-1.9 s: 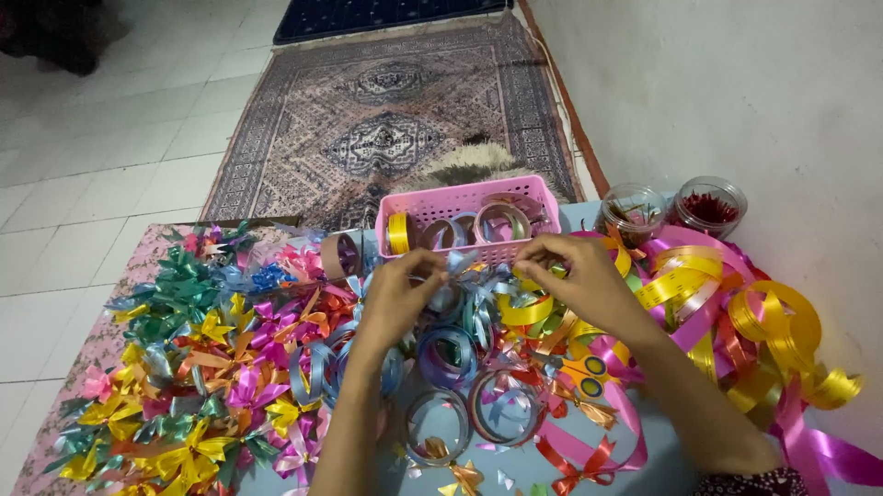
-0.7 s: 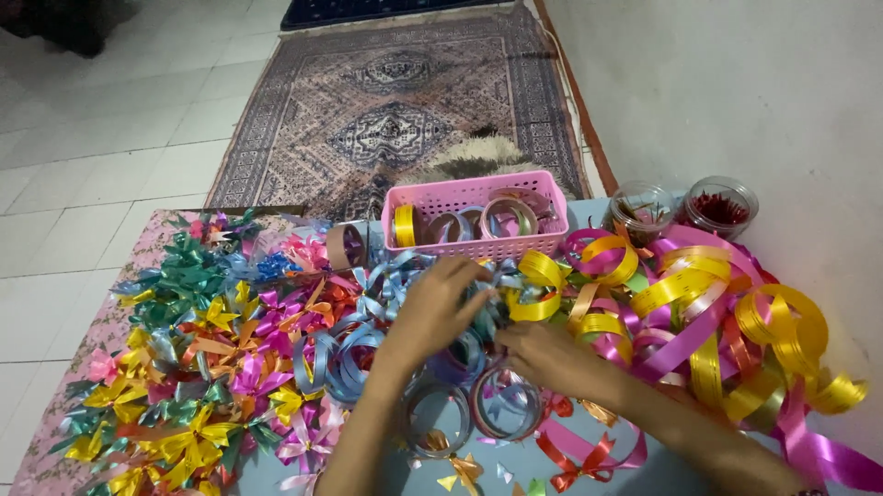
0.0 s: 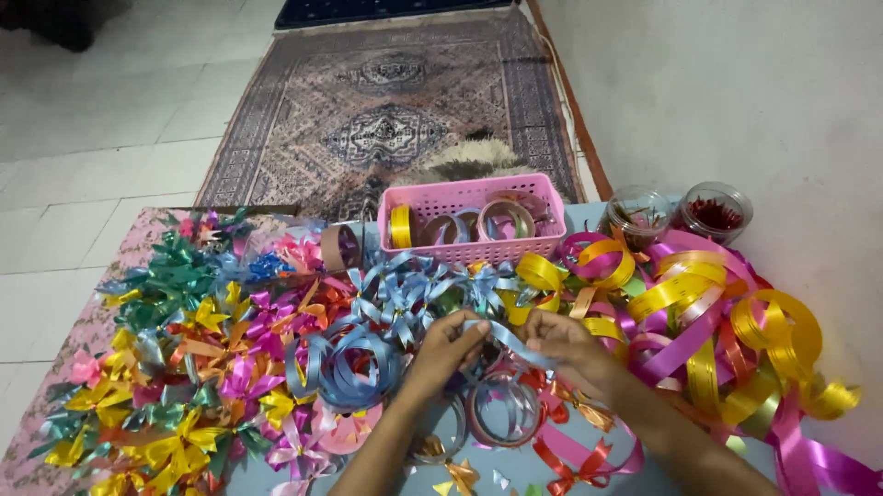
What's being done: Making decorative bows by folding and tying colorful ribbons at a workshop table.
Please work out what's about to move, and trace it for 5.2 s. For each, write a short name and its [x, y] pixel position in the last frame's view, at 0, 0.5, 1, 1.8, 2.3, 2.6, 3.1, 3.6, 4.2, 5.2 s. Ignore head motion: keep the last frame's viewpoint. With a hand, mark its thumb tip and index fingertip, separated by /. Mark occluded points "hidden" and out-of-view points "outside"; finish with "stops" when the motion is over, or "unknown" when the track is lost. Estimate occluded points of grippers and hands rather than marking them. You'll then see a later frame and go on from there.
light blue ribbon strip: [508, 339] [508, 325] [481, 310] [479, 318] [496, 331] [492, 329] [497, 339] [500, 343] [500, 343] [507, 354]
left hand: [484, 327]/[488, 337] [482, 326]/[486, 340] [463, 330]/[475, 318] [476, 321]/[477, 313] [506, 346]/[497, 331] [509, 349]/[502, 338] [513, 354]/[512, 344] [508, 351]/[508, 342] [509, 357]/[510, 346] [510, 365]/[514, 353]
right hand: [532, 349]/[533, 340] [537, 338]/[526, 326] [568, 304]/[579, 313] [555, 317]/[549, 309] [523, 351]/[527, 346] [518, 359]/[519, 340] [521, 353]/[516, 335] [523, 349]/[523, 339] [524, 354]/[522, 339] [521, 352]/[522, 351]

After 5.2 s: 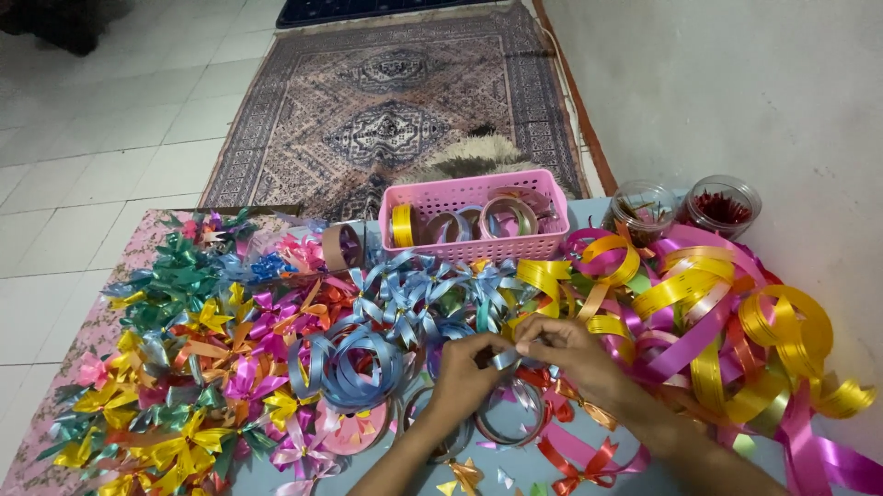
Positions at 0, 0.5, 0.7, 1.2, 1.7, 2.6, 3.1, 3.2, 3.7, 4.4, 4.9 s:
right hand: [521, 352]/[522, 351] [520, 352]/[514, 342] [522, 347]/[518, 343] [523, 354]/[524, 349] [527, 348]/[520, 343] [537, 342]/[531, 334] [528, 354]/[522, 350] [525, 357]/[520, 352] [521, 361]/[523, 354] [531, 344]/[523, 345] [520, 358]/[525, 351]

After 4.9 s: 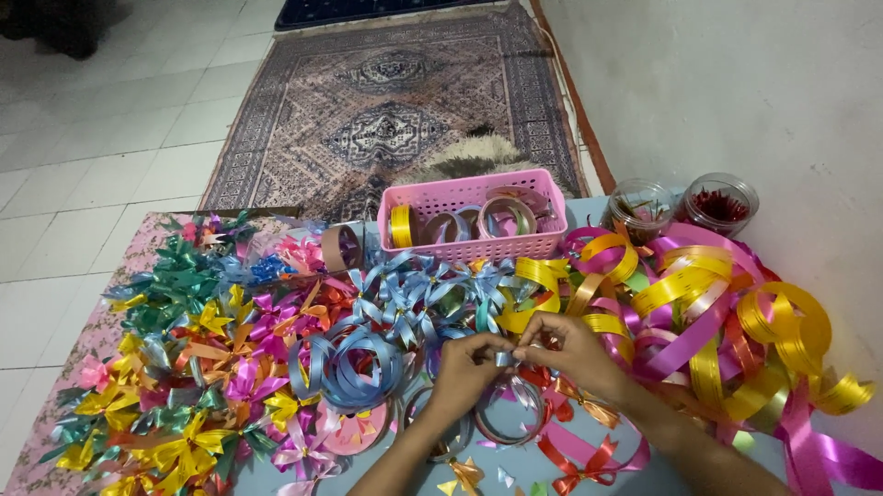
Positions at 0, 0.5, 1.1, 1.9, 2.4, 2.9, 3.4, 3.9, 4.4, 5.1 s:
light blue ribbon strip: [504, 357] [503, 356] [503, 355] [505, 349] [511, 359] [511, 339] stops
left hand: [511, 362]/[515, 349] [511, 368]/[516, 354] [519, 368]/[519, 355] [506, 353]/[510, 350] [513, 362]/[516, 356] [499, 343]/[503, 335] [494, 339]/[498, 333] [501, 345]/[503, 338] [507, 355]/[508, 352] [505, 351]/[507, 346]
right hand: [519, 357]/[524, 350] [517, 355]/[521, 351] [518, 356]/[522, 349] [523, 348]/[516, 342] [527, 364]/[523, 355] [537, 334]/[524, 326] [524, 353]/[523, 343] [520, 351]/[514, 336] [520, 349]/[517, 338] [513, 367]/[511, 339]

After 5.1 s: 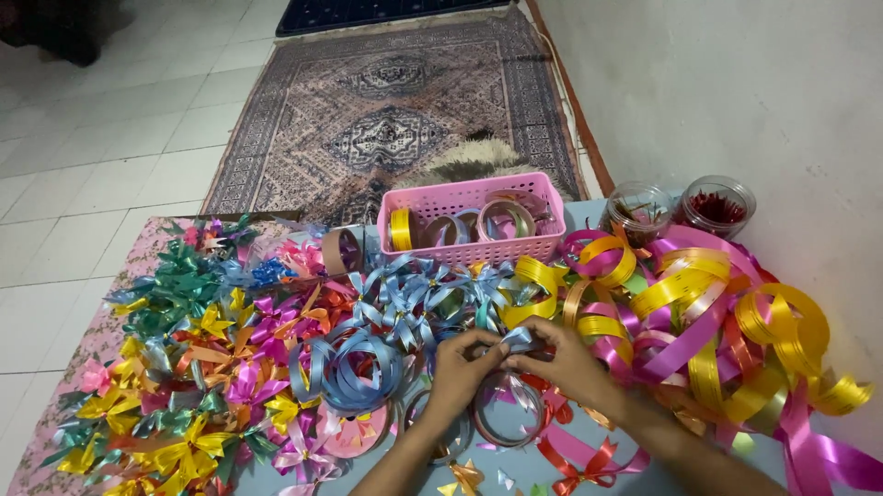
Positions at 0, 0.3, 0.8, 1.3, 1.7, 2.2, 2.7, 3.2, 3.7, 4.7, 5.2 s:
right hand: [512, 368]/[510, 340] [509, 365]/[510, 322] [510, 362]/[513, 319] [516, 356]/[514, 333] [520, 351]/[512, 334] [517, 353]/[513, 345] [514, 358]/[510, 317] [513, 366]/[508, 327] [629, 223]/[625, 211] [634, 220]/[635, 213] [646, 220]/[651, 207]

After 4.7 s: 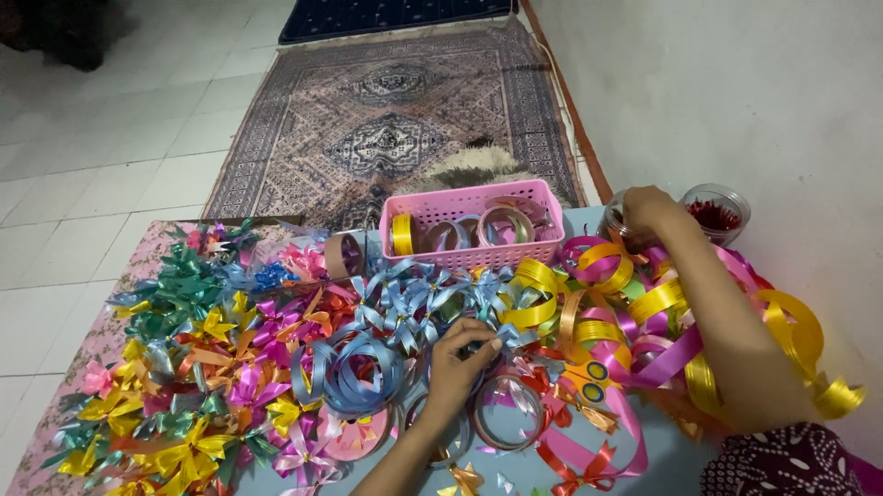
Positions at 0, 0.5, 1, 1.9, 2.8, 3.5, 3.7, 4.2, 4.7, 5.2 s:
gold twist tie: hidden hidden [609, 236] [502, 336] [505, 343] [505, 342] [505, 342] [508, 348] stops
right hand: [635, 225]/[636, 218] [647, 225]/[652, 212] [621, 243]/[613, 231] [521, 344]/[514, 332] [517, 349]/[520, 339] [518, 354]/[521, 344] [519, 356]/[517, 334] [515, 356]/[526, 324] [513, 359]/[508, 335] [519, 358]/[512, 344]

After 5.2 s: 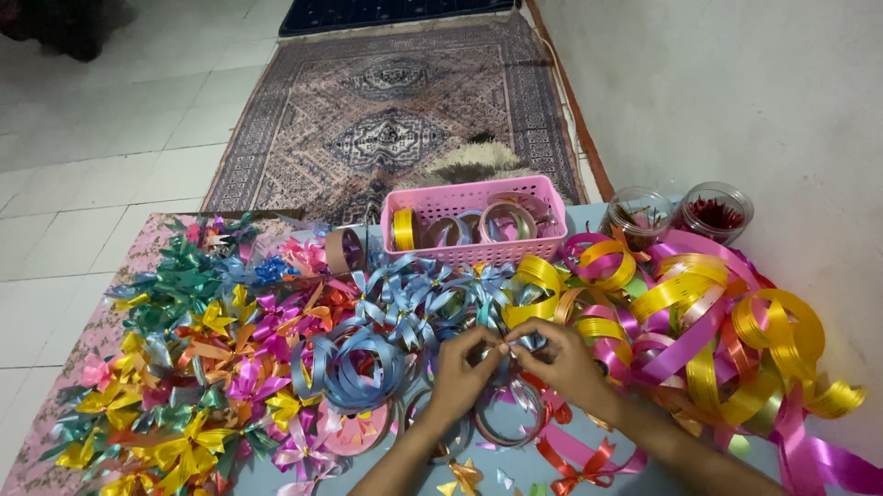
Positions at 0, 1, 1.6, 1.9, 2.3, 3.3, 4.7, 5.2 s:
light blue ribbon strip: [509, 347] [505, 356] [509, 353] [508, 356] [508, 353] [513, 341] [527, 364] [509, 352]
left hand: [505, 350]/[502, 352] [506, 348]/[504, 352] [506, 353]/[510, 348] [508, 352]/[509, 357] [514, 353]/[514, 360] [494, 341]/[494, 345] [518, 365]/[515, 362] [506, 355]/[505, 358]

